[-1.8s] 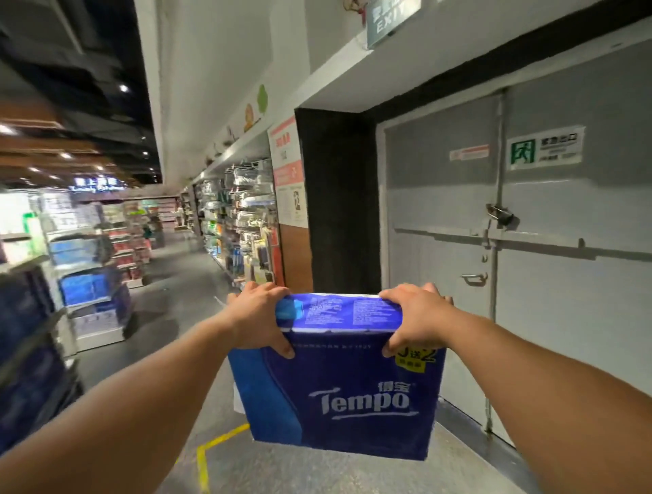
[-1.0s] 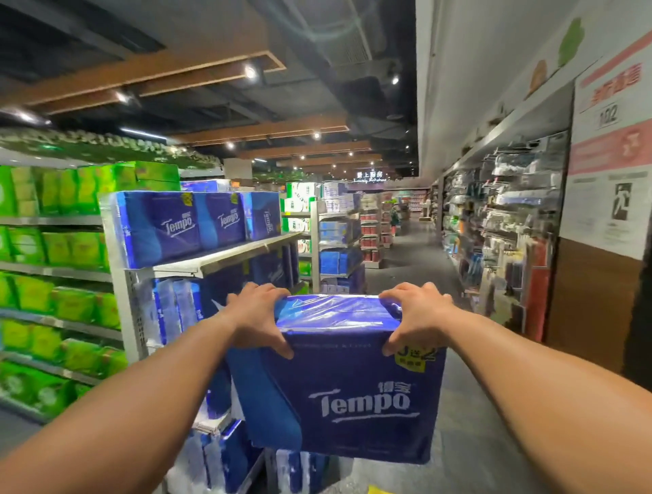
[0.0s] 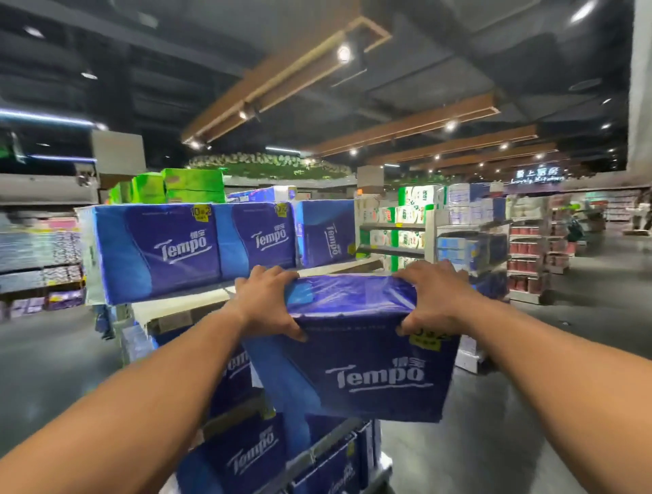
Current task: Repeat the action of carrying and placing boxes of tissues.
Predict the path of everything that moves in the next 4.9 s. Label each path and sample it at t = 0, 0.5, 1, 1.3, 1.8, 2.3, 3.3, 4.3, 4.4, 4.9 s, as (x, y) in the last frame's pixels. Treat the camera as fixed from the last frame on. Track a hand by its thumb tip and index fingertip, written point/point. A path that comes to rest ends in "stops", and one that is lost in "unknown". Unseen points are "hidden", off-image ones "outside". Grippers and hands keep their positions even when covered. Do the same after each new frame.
blue Tempo tissue pack: (351, 348) (309, 230) (290, 232) (285, 236) (279, 234) (265, 241) (275, 235) hidden hidden hidden
left hand: (309, 337)/(301, 273) (290, 249)/(268, 209) (278, 242)/(260, 211) (278, 238)/(260, 205) (278, 218)/(253, 200) (260, 225)/(241, 204) (259, 231)/(241, 204) (344, 476)/outside outside unknown
right hand: (393, 332)/(390, 268) (345, 248)/(346, 210) (317, 236)/(316, 212) (308, 230)/(305, 211) (298, 218)/(295, 201) (278, 225)/(273, 199) (279, 232)/(280, 213) (308, 419)/(257, 386) (345, 475)/(282, 442) outside

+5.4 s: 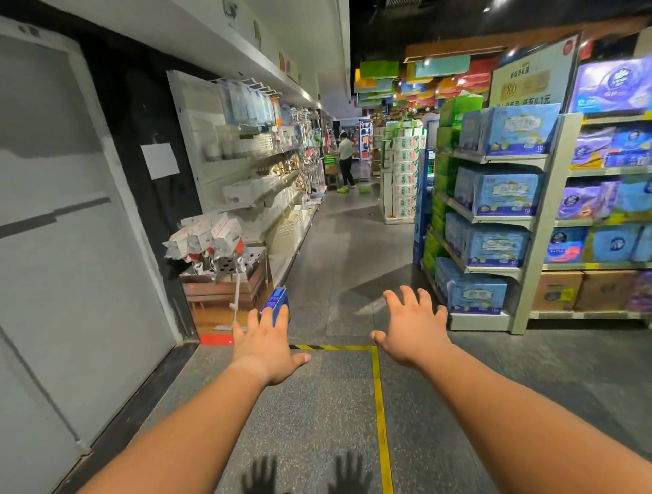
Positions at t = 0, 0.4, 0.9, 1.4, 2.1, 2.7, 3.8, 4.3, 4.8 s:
blue Tempo tissue pack: (277, 305) (277, 305) (277, 305) (277, 305) (277, 305) (277, 305) (277, 303) (275, 298) (276, 249)
left hand: (313, 350)/(282, 300) (341, 278)/(314, 252) (334, 237)/(314, 221) (325, 225)/(306, 216) (302, 227)/(282, 224) (288, 239)/(271, 240) (283, 305)/(264, 305) (278, 298)/(263, 298) (277, 246)/(262, 244)
right hand: (371, 327)/(388, 287) (382, 263)/(390, 239) (368, 228)/(374, 214) (349, 218)/(349, 207) (317, 216)/(311, 209) (296, 233)/(286, 227) (287, 293)/(272, 286) (282, 287)/(270, 282) (283, 238)/(269, 232)

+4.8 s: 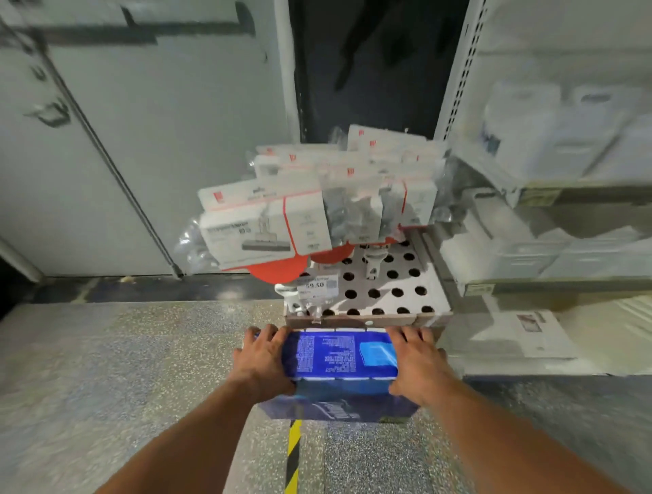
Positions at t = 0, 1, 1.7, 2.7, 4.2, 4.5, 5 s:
blue Tempo tissue pack: (338, 373) (73, 387) hidden hidden hidden hidden hidden

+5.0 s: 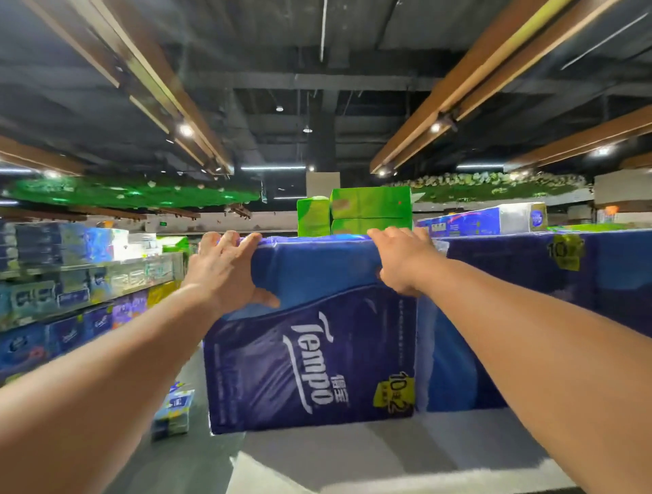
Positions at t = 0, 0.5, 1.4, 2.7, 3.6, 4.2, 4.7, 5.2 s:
left hand: (287, 306)/(257, 239) (289, 311)/(267, 241) outside/(448, 440) unknown
right hand: (376, 276)/(371, 231) (339, 301)/(349, 229) outside unknown

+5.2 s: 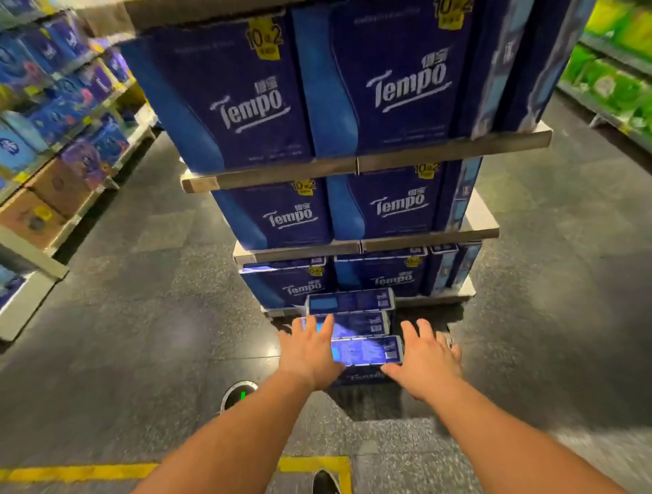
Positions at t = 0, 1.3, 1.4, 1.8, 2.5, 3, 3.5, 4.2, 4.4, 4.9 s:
blue Tempo tissue pack: (363, 360) (353, 359) (354, 352) (357, 303) outside outside outside outside outside outside
left hand: (346, 358)/(329, 310) (337, 370)/(328, 339) (333, 363)/(327, 331) (326, 304)/(323, 257) outside unknown
right hand: (380, 360)/(404, 321) (367, 367)/(372, 335) (368, 360)/(375, 326) (376, 300)/(391, 253) outside unknown

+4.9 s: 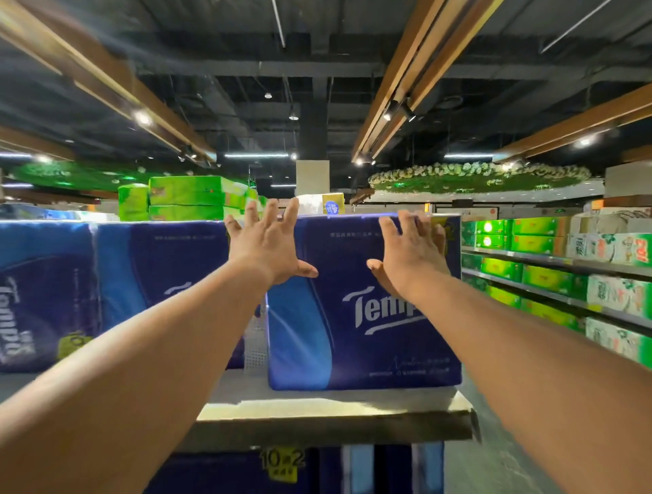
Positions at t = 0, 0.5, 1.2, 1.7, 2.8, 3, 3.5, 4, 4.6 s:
left hand: (322, 271)/(293, 195) outside/(141, 468) unknown
right hand: (372, 259)/(384, 217) outside unknown

